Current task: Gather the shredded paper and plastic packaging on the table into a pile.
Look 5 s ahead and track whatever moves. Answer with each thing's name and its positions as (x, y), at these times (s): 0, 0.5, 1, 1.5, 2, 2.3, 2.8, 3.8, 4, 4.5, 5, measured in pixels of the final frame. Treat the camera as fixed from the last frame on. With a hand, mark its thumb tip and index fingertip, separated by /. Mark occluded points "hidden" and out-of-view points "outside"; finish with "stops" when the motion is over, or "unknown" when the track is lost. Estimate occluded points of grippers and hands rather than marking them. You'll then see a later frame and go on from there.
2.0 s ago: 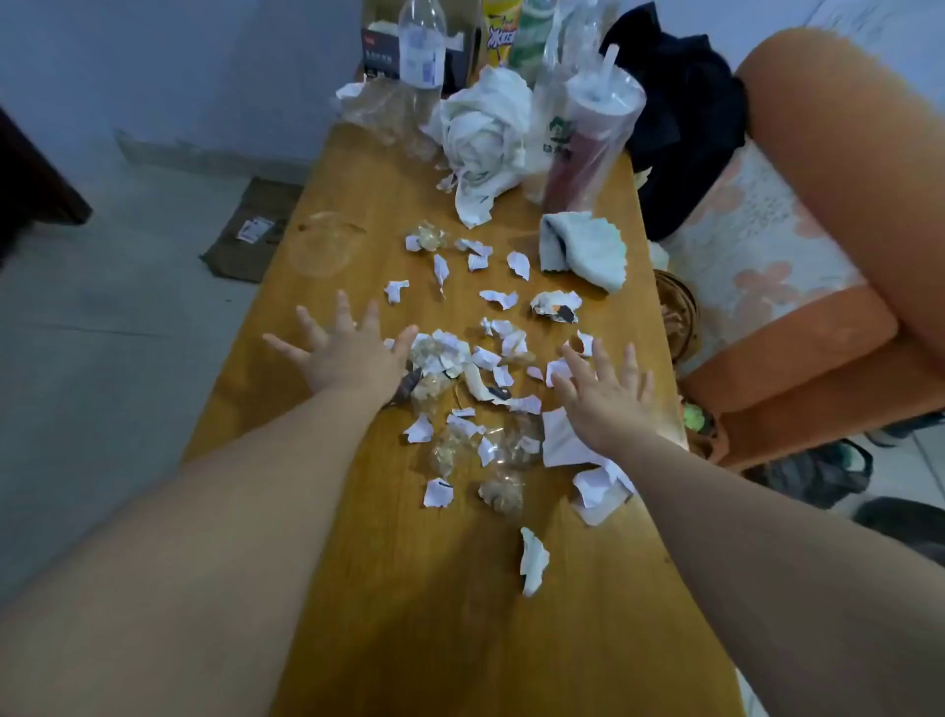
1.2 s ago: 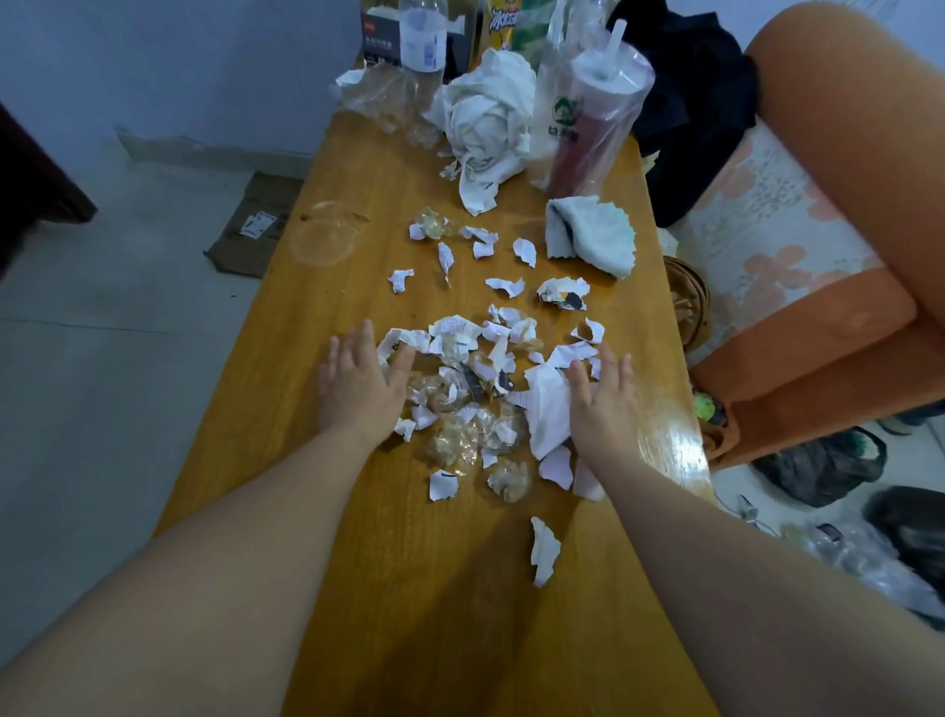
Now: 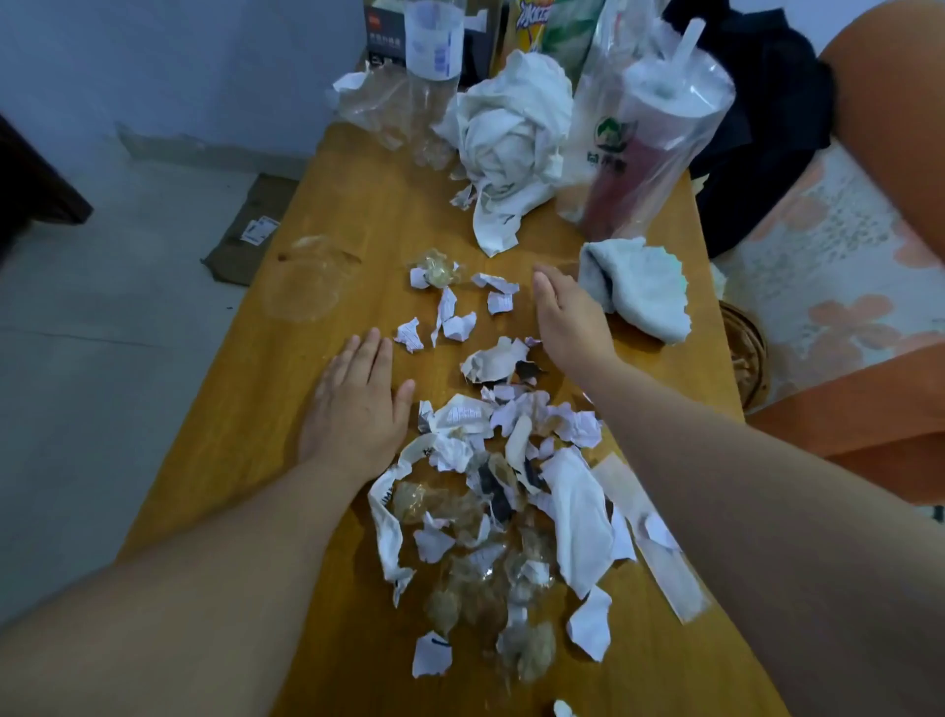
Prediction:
shredded paper and plastic scraps: (499, 473) (492, 482) (478, 498) (476, 503) (479, 514) (483, 522) (481, 565) (485, 548) (520, 518) (539, 516) (565, 509)
left hand: (408, 374)/(384, 331) (404, 372)/(383, 327) (408, 380)/(382, 329) (408, 384)/(382, 330) (385, 380)/(386, 337) (377, 364)/(412, 368) (481, 458)/(466, 413) (416, 494)/(410, 440) (480, 479)/(450, 429) (426, 393)/(388, 365) (568, 360)/(547, 332)
right hand: (540, 271)/(535, 263) (501, 266)/(493, 298) (370, 269)/(369, 272) (399, 312)/(391, 336) (425, 356)/(437, 390) (520, 402)/(497, 375) (491, 436)/(488, 400) (494, 470)/(483, 436) (552, 458)/(561, 419) (700, 473)/(711, 447) (746, 439)/(732, 408)

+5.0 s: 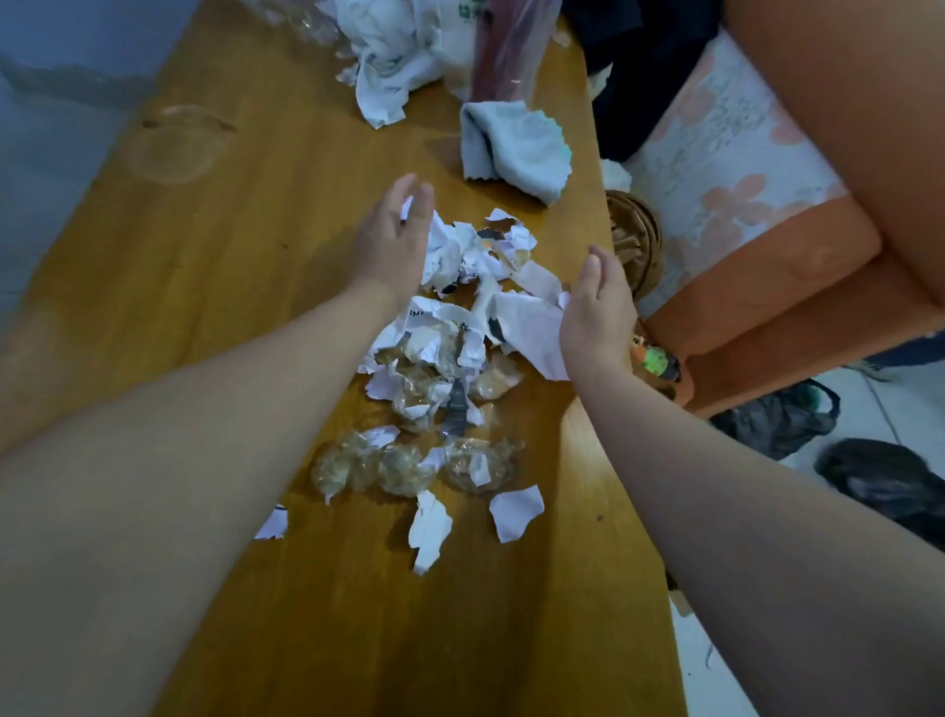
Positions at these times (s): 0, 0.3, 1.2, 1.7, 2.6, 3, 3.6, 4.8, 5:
shredded paper and plastic scraps: (446, 352) (448, 359) (459, 367) (462, 375) (459, 375) (451, 357) (458, 362) (521, 322) (520, 319)
left hand: (423, 185)/(415, 175) (483, 177)/(468, 183) (581, 259)/(578, 233) (564, 242)/(532, 276) (572, 225)/(571, 235) (344, 219)/(366, 236) (207, 434)/(270, 393) (455, 252)/(458, 238) (407, 237)/(408, 226)
right hand: (598, 260)/(594, 244) (573, 278)/(567, 271) (533, 297)/(562, 276) (538, 290)/(557, 279) (530, 290)/(574, 264) (542, 285)/(574, 269) (543, 363)/(568, 329) (443, 471)/(456, 389) (498, 407)/(524, 345)

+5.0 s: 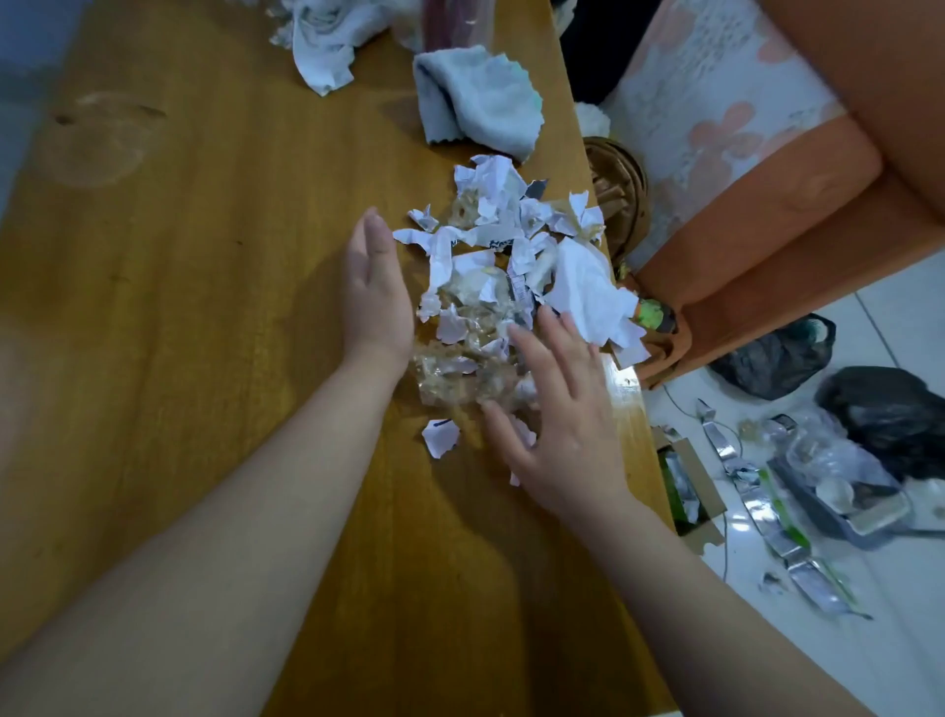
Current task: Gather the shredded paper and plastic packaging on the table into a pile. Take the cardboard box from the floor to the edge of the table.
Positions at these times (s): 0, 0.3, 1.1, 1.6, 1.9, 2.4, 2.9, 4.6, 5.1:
shredded paper and plastic scraps: (505, 293) (506, 299) (494, 308) (496, 309) (473, 303) stops
cardboard box with foil bag inside: (685, 488) (685, 488) (685, 488) (685, 488) (685, 488) (685, 488) (685, 488) (680, 503) (706, 490)
left hand: (368, 218)/(371, 204) (394, 228)/(392, 208) (415, 227)/(410, 207) (456, 258)/(458, 218) (602, 277)/(638, 244) (838, 409)/(867, 424) (784, 492)/(783, 491) (646, 483)/(637, 475) (666, 486)/(646, 460)
right hand: (489, 393)/(511, 323) (632, 245)/(651, 224) (583, 305)/(579, 275) (556, 331)/(552, 301) (638, 330)/(622, 295) (836, 437)/(826, 430) (850, 568)/(854, 559) (698, 528)/(693, 530) (724, 507)/(728, 532)

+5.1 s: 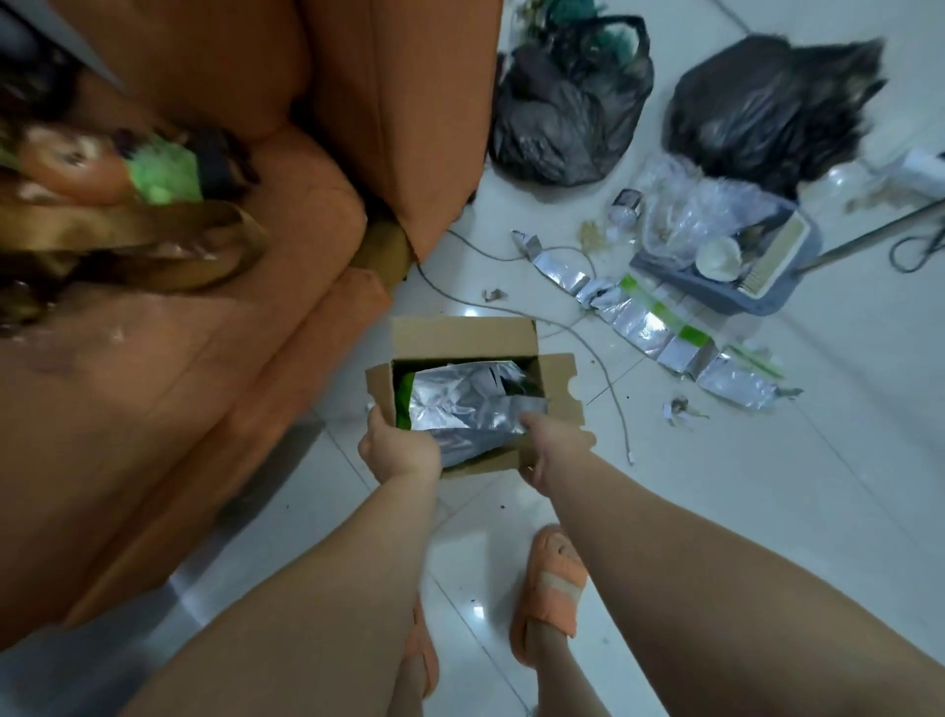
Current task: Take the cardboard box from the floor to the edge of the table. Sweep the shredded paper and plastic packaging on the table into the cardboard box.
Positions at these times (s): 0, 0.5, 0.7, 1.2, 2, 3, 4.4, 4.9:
cardboard box with foil bag inside: (470, 405) (357, 310) (262, 318) hidden hidden hidden hidden hidden
left hand: (404, 437)/(374, 405) (378, 426)/(295, 421) (230, 420)/(71, 465) outside unknown
right hand: (513, 410)/(547, 431) (460, 274)/(482, 263) (357, 172)/(354, 173) unknown

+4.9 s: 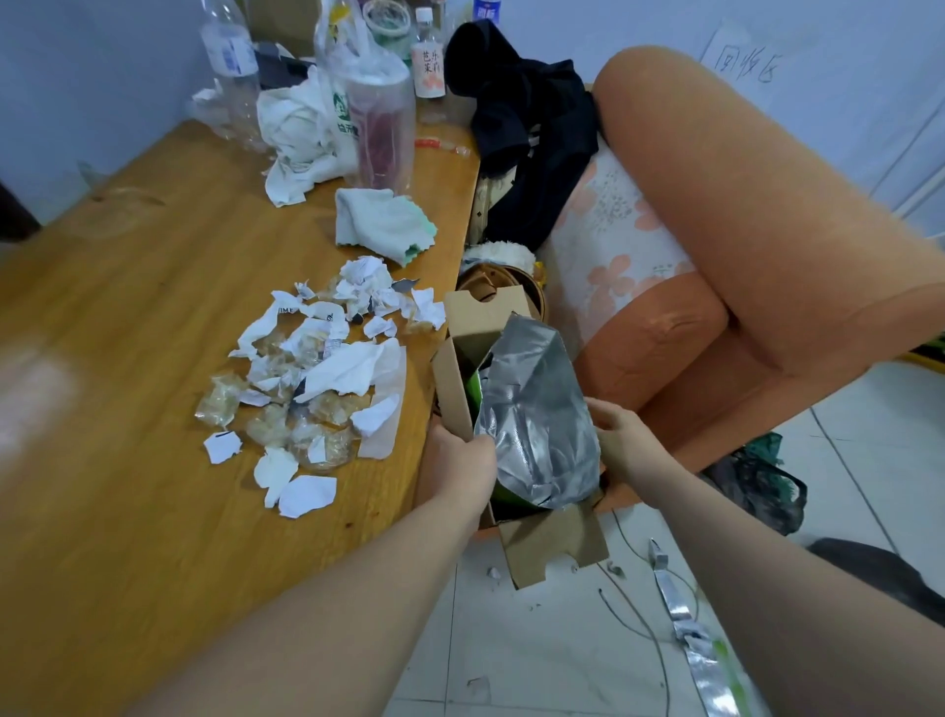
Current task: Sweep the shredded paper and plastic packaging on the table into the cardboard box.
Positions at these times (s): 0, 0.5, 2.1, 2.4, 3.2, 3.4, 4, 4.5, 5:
cardboard box with foil bag inside: (529, 426) (536, 427) hidden (491, 402) (508, 425) (507, 428) (505, 432) (501, 445) (500, 449)
pale green cleaning cloth: (384, 223) (384, 223) hidden (247, 233) (53, 407) (61, 413) (66, 374) stops
left hand: (486, 440)/(447, 418) (510, 424)/(429, 415) unknown
right hand: (555, 422)/(552, 402) (576, 433)/(570, 416) unknown

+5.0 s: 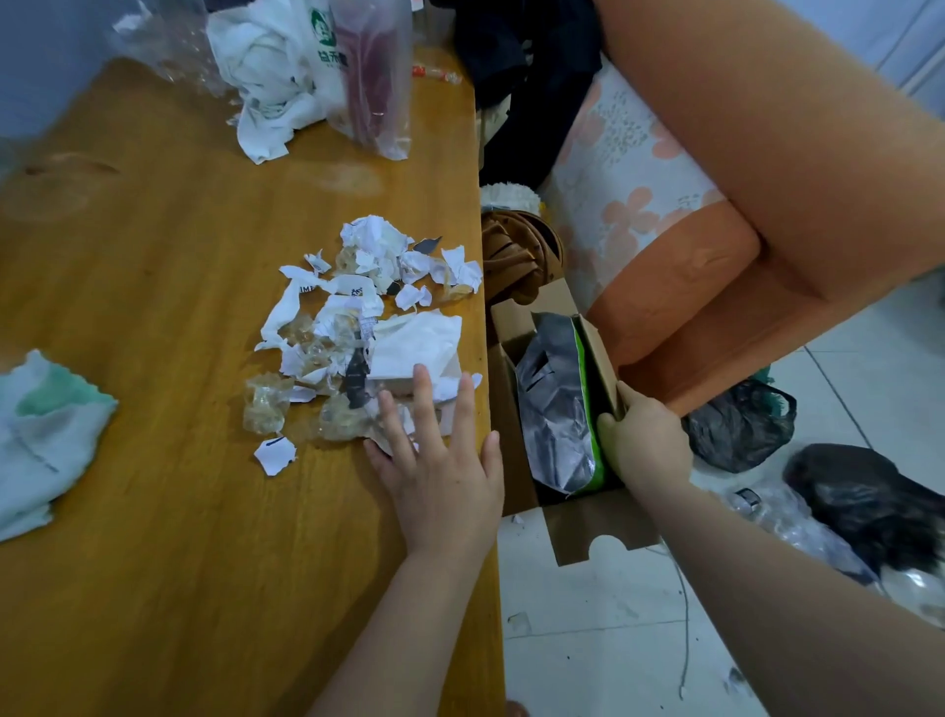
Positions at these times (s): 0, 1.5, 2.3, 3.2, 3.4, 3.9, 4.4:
shredded paper and plastic scraps: (362, 340) (355, 323) (363, 321) (363, 321) (364, 319) (397, 312) (413, 295)
cardboard box with foil bag inside: (558, 414) (553, 413) (566, 410) (544, 392) (538, 393) (533, 398) (535, 390)
left hand: (490, 441)/(462, 385) (533, 454)/(546, 404) (557, 377)/(562, 338) (278, 347)/(244, 333) (303, 352)/(269, 333) (479, 387)/(435, 358) (440, 394)/(426, 385)
right hand: (610, 418)/(608, 389) (579, 418)/(590, 376) (594, 406)/(603, 384) (580, 399)/(598, 365) (571, 404)/(588, 366) stops

